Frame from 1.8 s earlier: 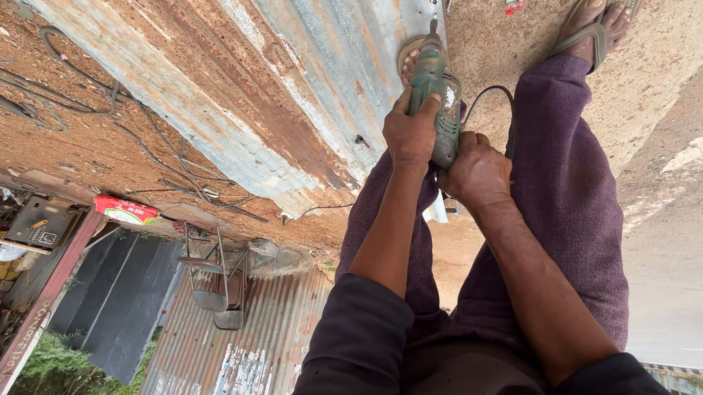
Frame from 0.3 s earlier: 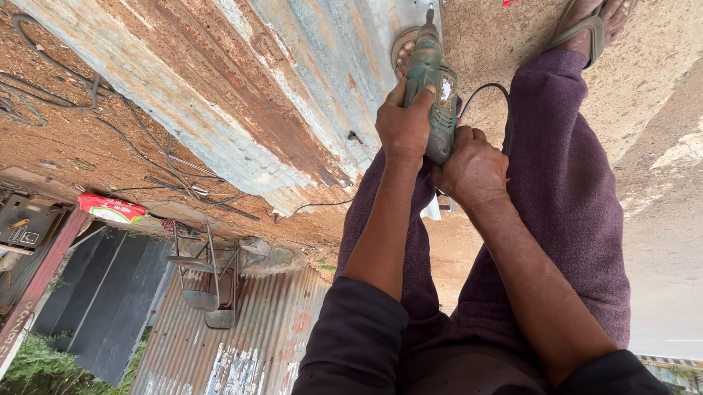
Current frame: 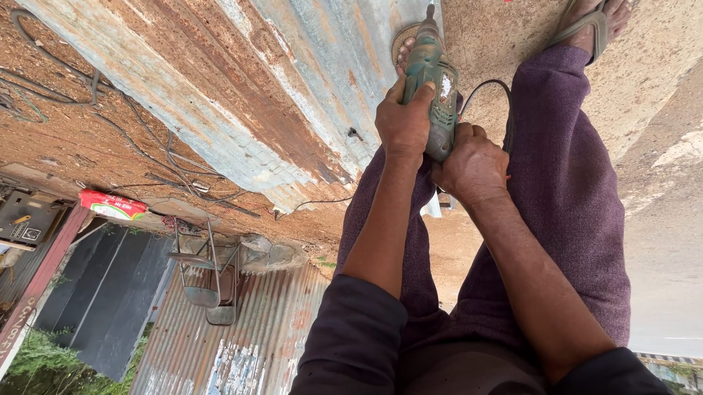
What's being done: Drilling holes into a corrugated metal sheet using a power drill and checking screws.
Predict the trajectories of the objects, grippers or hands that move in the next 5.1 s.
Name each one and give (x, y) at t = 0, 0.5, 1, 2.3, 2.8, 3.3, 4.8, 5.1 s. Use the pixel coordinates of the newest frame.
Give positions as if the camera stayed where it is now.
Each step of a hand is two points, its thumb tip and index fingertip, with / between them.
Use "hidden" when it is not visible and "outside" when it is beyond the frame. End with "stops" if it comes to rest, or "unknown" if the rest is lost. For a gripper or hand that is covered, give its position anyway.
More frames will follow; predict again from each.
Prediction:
green corded power drill: (431, 90) (428, 99) (434, 117) (445, 127) (423, 112) stops
left hand: (430, 88)/(405, 80) (414, 103)/(411, 100) (431, 104)/(424, 95) (449, 127)/(438, 95) (424, 109)/(413, 90) (421, 103)/(407, 86) (420, 100)/(412, 84) (420, 99)/(413, 84)
right hand: (437, 172)/(464, 141) (451, 158)/(467, 144) (450, 184)/(470, 142) (473, 150)/(466, 168) (430, 186)/(458, 140) (429, 183)/(456, 137) stops

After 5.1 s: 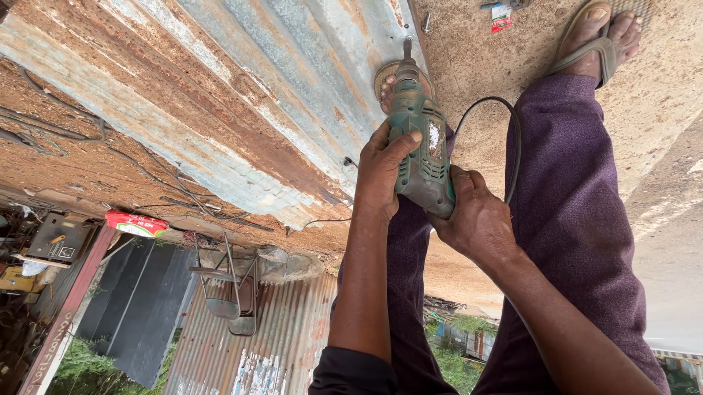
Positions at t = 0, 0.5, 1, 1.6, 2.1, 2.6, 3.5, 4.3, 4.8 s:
left hand: (416, 136)/(409, 116) (416, 134)/(407, 115) (429, 137)/(412, 110) (428, 145)/(421, 114) (427, 137)/(418, 113) stops
right hand: (429, 214)/(459, 168) (433, 217)/(460, 168) (428, 215)/(449, 185) (438, 227)/(464, 180) (437, 217)/(462, 169) stops

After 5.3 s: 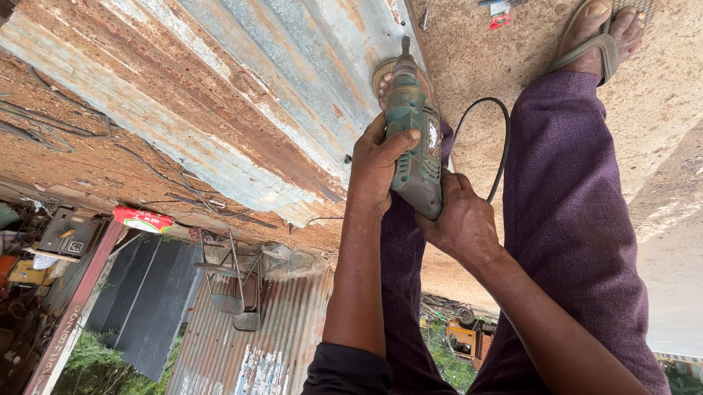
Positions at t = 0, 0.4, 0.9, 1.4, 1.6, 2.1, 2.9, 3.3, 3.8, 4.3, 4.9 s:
green corded power drill: (414, 139) (415, 139) (418, 136) (500, 128) (516, 125) (537, 112) (538, 116) (528, 121) (452, 147) stops
small silver screw: hidden hidden hidden (427, 27) (427, 27) hidden hidden hidden (424, 44) (428, 33) (428, 33)
left hand: (413, 137)/(406, 112) (414, 134)/(406, 109) (416, 134)/(412, 107) (425, 81)/(408, 88) (432, 38)/(399, 34) (422, 29)/(397, 33) (422, 30)/(400, 27) (413, 44)/(402, 42) (426, 77)/(443, 83) (429, 74)/(442, 81) (429, 73)/(448, 83)
right hand: (422, 220)/(449, 173) (424, 216)/(446, 187) (426, 217)/(451, 174) (484, 210)/(515, 179) (503, 204)/(530, 175) (523, 197)/(547, 167) (525, 196)/(549, 170) (520, 198)/(546, 166) (465, 214)/(486, 172) stops

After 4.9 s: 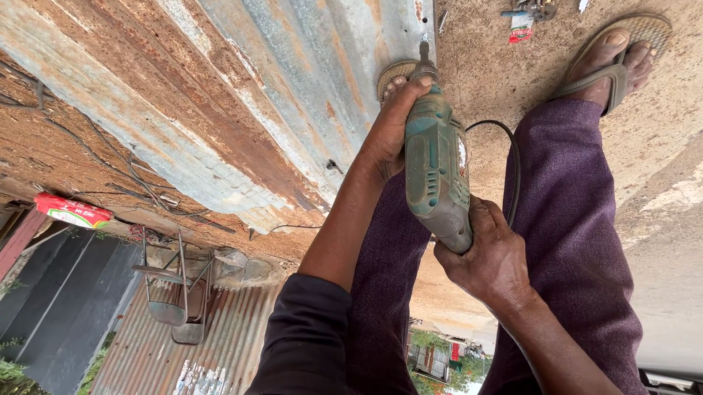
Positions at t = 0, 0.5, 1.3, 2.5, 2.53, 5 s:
green corded power drill: (436, 160) (438, 160) (437, 158) (542, 131) (543, 130) (577, 125)
left hand: (423, 79)/(440, 95) (424, 79)/(443, 97) (427, 77)/(445, 92) (416, 22)/(399, 18) (410, 23)/(397, 17) unknown
right hand: (443, 239)/(471, 197) (441, 239)/(470, 200) (445, 241)/(473, 205) (519, 221)/(545, 194) (519, 220)/(545, 195) (560, 222)/(583, 201)

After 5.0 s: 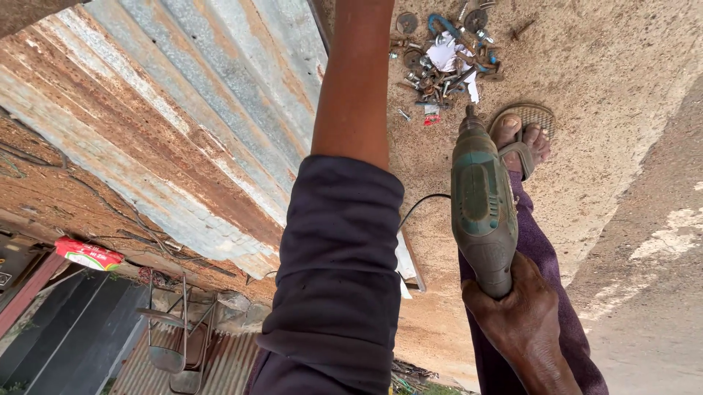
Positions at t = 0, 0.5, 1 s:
green corded power drill: (482, 201) (441, 224) (414, 240)
small silver screw: hidden (349, 111) (347, 140)
right hand: (470, 283)/(492, 264) (459, 301)/(475, 266) (440, 311)/(449, 273)

